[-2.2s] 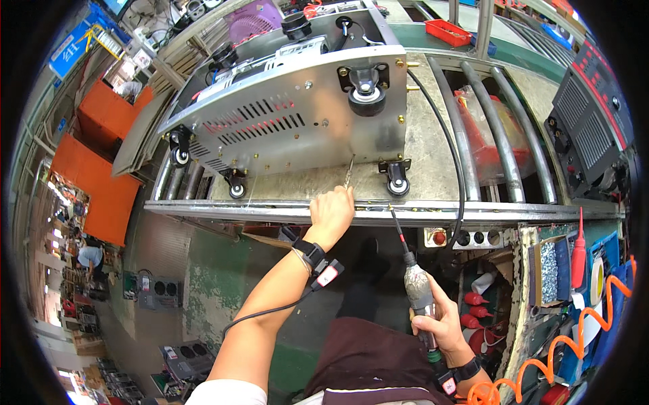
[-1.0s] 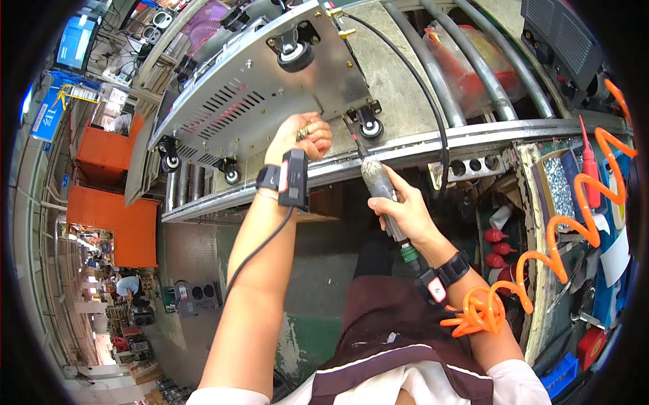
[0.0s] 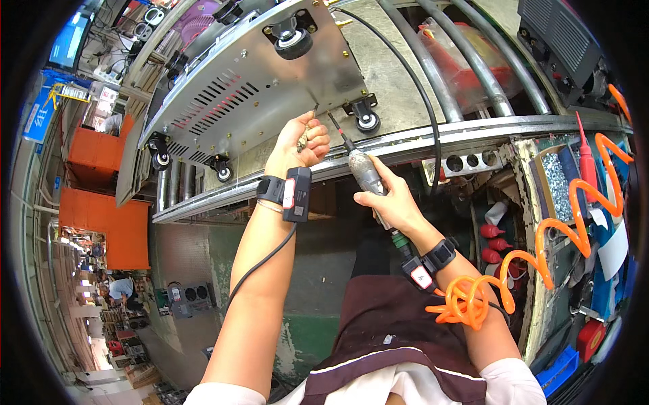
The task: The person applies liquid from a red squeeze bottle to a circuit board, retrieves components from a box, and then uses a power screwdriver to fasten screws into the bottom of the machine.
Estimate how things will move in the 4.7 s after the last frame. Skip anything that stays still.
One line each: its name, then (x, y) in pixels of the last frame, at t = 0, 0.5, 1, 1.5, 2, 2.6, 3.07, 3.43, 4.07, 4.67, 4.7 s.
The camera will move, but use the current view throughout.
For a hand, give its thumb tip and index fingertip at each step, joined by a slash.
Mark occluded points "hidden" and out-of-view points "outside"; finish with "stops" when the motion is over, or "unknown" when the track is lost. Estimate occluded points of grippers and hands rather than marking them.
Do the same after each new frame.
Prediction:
pneumatic screwdriver: (367, 176) (361, 170) (353, 171) (349, 172) (353, 174) (348, 169) (370, 187) (395, 202) (419, 207) (424, 209) (425, 208)
pointed metal pick tool: (304, 138) (308, 151) (318, 214) (307, 261) (321, 265) (318, 268) (312, 228) (324, 149) (322, 137) (326, 137) (328, 137)
left hand: (312, 112)/(309, 124) (314, 122)/(311, 140) (319, 189)/(319, 215) (305, 244)/(306, 265) (320, 252)/(323, 271) (319, 256)/(320, 276) (309, 221)/(320, 238) (326, 151)/(332, 165) (326, 143)/(319, 154) (334, 144)/(327, 154) (335, 144)/(328, 154)
right hand: (358, 200)/(368, 162) (351, 191)/(366, 153) (339, 193)/(362, 151) (333, 188)/(356, 149) (346, 192)/(356, 156) (335, 182)/(350, 147) (359, 206)/(372, 161) (387, 229)/(397, 178) (411, 234)/(419, 184) (418, 238)/(425, 188) (419, 237)/(426, 187)

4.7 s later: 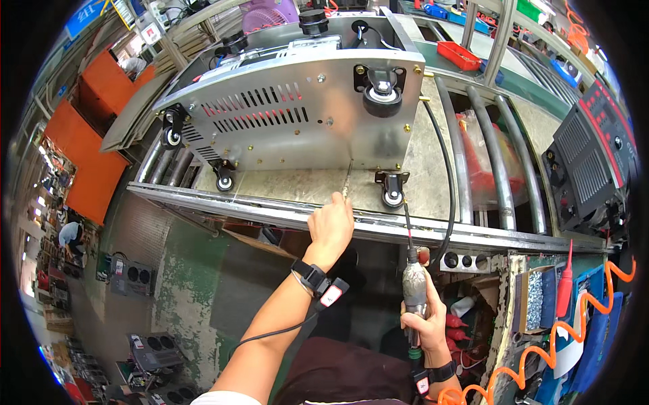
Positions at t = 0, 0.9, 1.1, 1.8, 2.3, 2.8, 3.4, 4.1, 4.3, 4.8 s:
pneumatic screwdriver: (415, 291) (437, 286) (439, 277) (431, 272) (440, 265) (489, 240) (492, 247) (409, 297) (412, 286) (376, 292)
pointed metal pick tool: (345, 189) (358, 193) (363, 193) (365, 186) (340, 192) (328, 201) (318, 192) (317, 175) stops
left hand: (350, 199)/(338, 206) (357, 183)/(364, 202) (359, 174)/(370, 191) (366, 177)/(374, 197) (350, 165)/(346, 177) (341, 181)/(337, 186) (335, 172)/(329, 177) (336, 162)/(334, 164) stops
right hand: (402, 316)/(420, 271) (426, 308)/(443, 264) (428, 301)/(444, 257) (421, 298)/(437, 250) (431, 300)/(443, 247) (487, 260)/(487, 221) (489, 265)/(490, 225) (383, 323)/(428, 281) (391, 316)/(425, 270) (357, 318)/(394, 275)

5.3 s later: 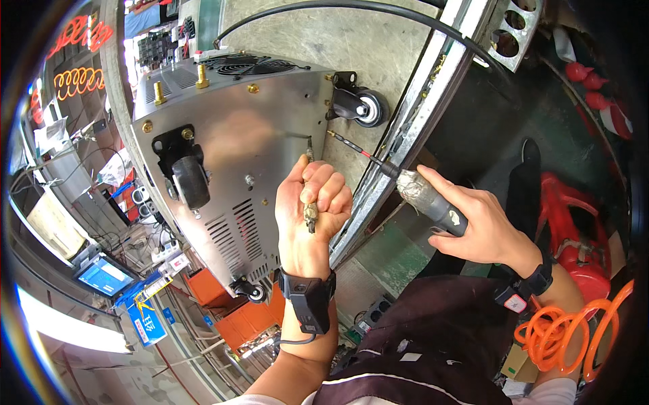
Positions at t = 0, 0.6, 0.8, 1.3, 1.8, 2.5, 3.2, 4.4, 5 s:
pneumatic screwdriver: (430, 200) (423, 194) (428, 192) (420, 183) (411, 187) (411, 201) (418, 200) (499, 371) hidden
pointed metal pick tool: (310, 197) (318, 199) (322, 192) (335, 197) (363, 242) (360, 263) (388, 286) (403, 254) (609, 216)
left hand: (305, 155)/(301, 175) (307, 156)/(306, 179) (310, 154)/(302, 174) (316, 161)/(322, 187) (349, 212)/(359, 244) (350, 241)/(358, 273) (385, 267)/(388, 294) (414, 266)/(408, 290) (627, 226)/(610, 272)
right hand: (441, 237)/(427, 165) (433, 232)/(417, 159) (441, 237)/(423, 159) (439, 218)/(408, 146) (428, 220)/(401, 152) (416, 237)/(397, 162) (421, 238)/(406, 163) (460, 397)/(528, 336) unknown

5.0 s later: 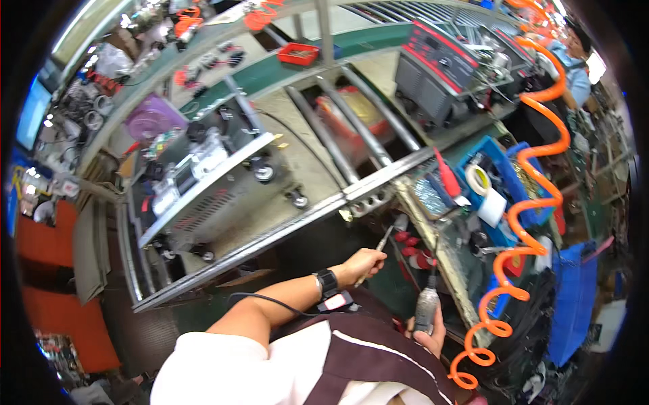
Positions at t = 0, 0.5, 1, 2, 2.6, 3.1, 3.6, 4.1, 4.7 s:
pneumatic screwdriver: (426, 312) (446, 329) (436, 322) (421, 348) (420, 308) (391, 284) (354, 282) (349, 277) (336, 260)
pointed metal pick tool: (376, 253) (444, 240) stops
left hand: (384, 253)/(379, 266) (443, 250)/(440, 253) (455, 235)/(459, 252) (468, 254)/(457, 262) (378, 255)/(382, 256) (332, 237)/(339, 236) (297, 225)/(305, 224) (307, 233)/(311, 237) (279, 214)/(274, 209)
right hand: (414, 335)/(429, 294) (437, 340)/(452, 311) (425, 339)/(437, 315) (412, 357)/(424, 344) (417, 325)/(422, 297) (396, 302)/(387, 271) (359, 303)/(351, 265) (352, 300)/(346, 260) (335, 278)/(335, 246)

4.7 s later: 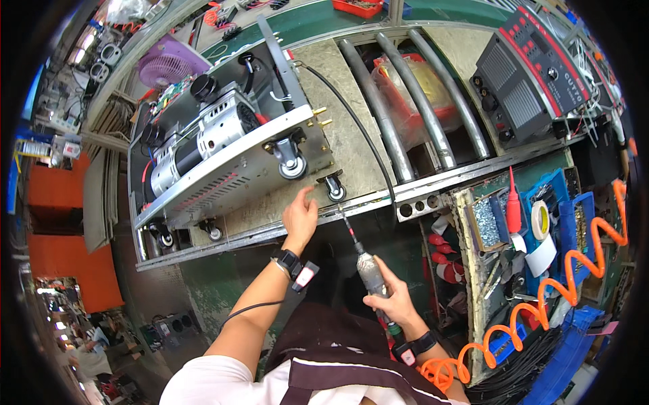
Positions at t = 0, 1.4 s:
pneumatic screwdriver: (372, 277) (358, 221)
left hand: (316, 199)/(312, 190) (299, 170)/(291, 182)
right hand: (366, 299)/(375, 258) (360, 243)/(362, 205)

